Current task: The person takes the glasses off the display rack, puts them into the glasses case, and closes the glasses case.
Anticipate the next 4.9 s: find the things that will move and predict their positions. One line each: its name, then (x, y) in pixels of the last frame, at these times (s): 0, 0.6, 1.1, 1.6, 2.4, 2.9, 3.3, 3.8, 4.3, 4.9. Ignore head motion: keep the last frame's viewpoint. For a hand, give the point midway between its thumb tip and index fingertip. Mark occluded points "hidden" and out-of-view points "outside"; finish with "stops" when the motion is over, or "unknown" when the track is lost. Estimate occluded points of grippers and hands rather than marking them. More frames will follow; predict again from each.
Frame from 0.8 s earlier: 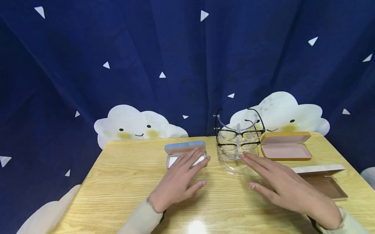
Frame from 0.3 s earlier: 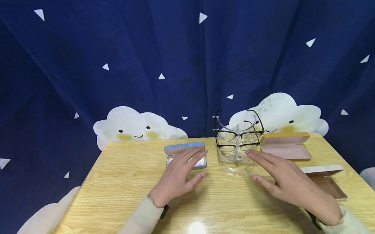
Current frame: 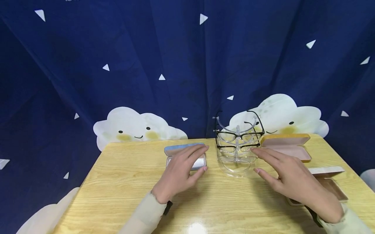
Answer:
black full-frame glasses: (239, 136) (239, 136) (239, 136) (239, 136) (240, 136) (239, 136) (240, 134) (240, 136) (237, 142) (230, 151)
left hand: (210, 155) (213, 141) (214, 132) (217, 131) (220, 131) (219, 129) (219, 127) (216, 130) (212, 134) (205, 145)
right hand: (253, 159) (270, 141) (268, 135) (264, 134) (266, 135) (265, 134) (266, 132) (266, 134) (267, 136) (261, 143)

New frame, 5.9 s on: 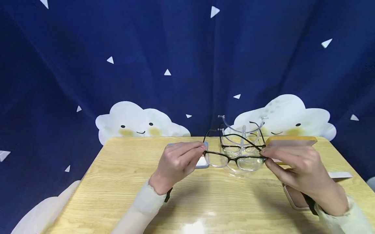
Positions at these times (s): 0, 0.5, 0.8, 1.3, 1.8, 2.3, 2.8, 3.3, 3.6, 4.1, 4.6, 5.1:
black full-frame glasses: (233, 160) (229, 164) (227, 166) (227, 168) (227, 168) (228, 169) (227, 168) (225, 165) (224, 165) (217, 166) (204, 166) (194, 163)
left hand: (206, 149) (203, 154) (202, 155) (202, 154) (203, 154) (204, 155) (201, 156) (199, 158) (198, 160) (192, 163) (182, 162) (174, 159)
right hand: (266, 158) (261, 162) (260, 167) (260, 170) (261, 172) (261, 171) (261, 170) (257, 163) (253, 161) (245, 162) (229, 163) (217, 159)

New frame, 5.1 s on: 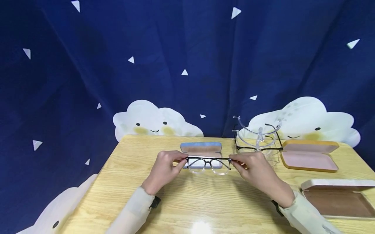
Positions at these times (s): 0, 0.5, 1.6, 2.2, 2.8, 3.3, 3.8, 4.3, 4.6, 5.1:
black full-frame glasses: (209, 163) (201, 160) (200, 158) (200, 161) (199, 162) stops
blue glasses case: (201, 155) (201, 155) (201, 155) (201, 159) (200, 160) (200, 161) (199, 160) (198, 161) (198, 161) (198, 164)
left hand: (189, 158) (184, 156) (182, 156) (180, 161) (179, 161) (176, 161) (182, 147) (182, 152) (182, 151) (182, 154)
right hand: (231, 160) (222, 158) (221, 162) (220, 166) (218, 165) (221, 166) (219, 155) (216, 154) (215, 155) (215, 158)

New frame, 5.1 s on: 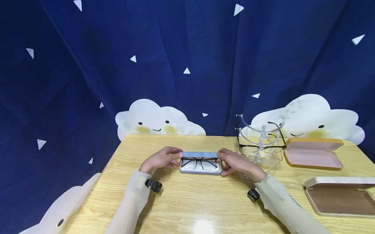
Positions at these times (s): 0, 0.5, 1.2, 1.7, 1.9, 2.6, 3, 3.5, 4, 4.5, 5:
left hand: (184, 153) (184, 158) (185, 157) (191, 148) (196, 148) (220, 149) (229, 146) (237, 142) (239, 143) (242, 144) (243, 144)
right hand: (218, 157) (218, 160) (219, 162) (226, 167) (233, 169) (261, 163) (277, 153) (291, 145) (292, 145) (288, 146) (289, 147)

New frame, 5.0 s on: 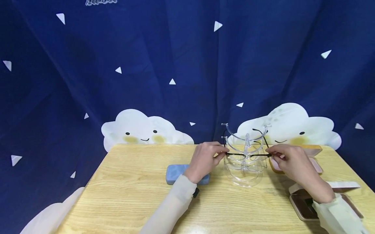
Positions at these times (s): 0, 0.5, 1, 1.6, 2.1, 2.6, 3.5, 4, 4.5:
black half-rim glasses: (247, 156) (249, 154) (251, 153) (254, 153) (257, 157) (255, 157) (254, 162) (256, 161) (253, 156)
right hand: (272, 153) (274, 155) (275, 150) (283, 152) (291, 157) (290, 162) (287, 169) (289, 166) (283, 157)

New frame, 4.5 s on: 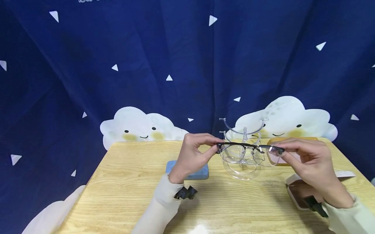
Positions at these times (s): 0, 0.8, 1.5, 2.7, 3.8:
black half-rim glasses: (250, 149) (248, 150) (264, 164) (319, 192) (318, 192)
left hand: (223, 144) (223, 145) (240, 162) (292, 190) (293, 189)
right hand: (279, 150) (274, 152) (294, 164) (346, 192) (343, 193)

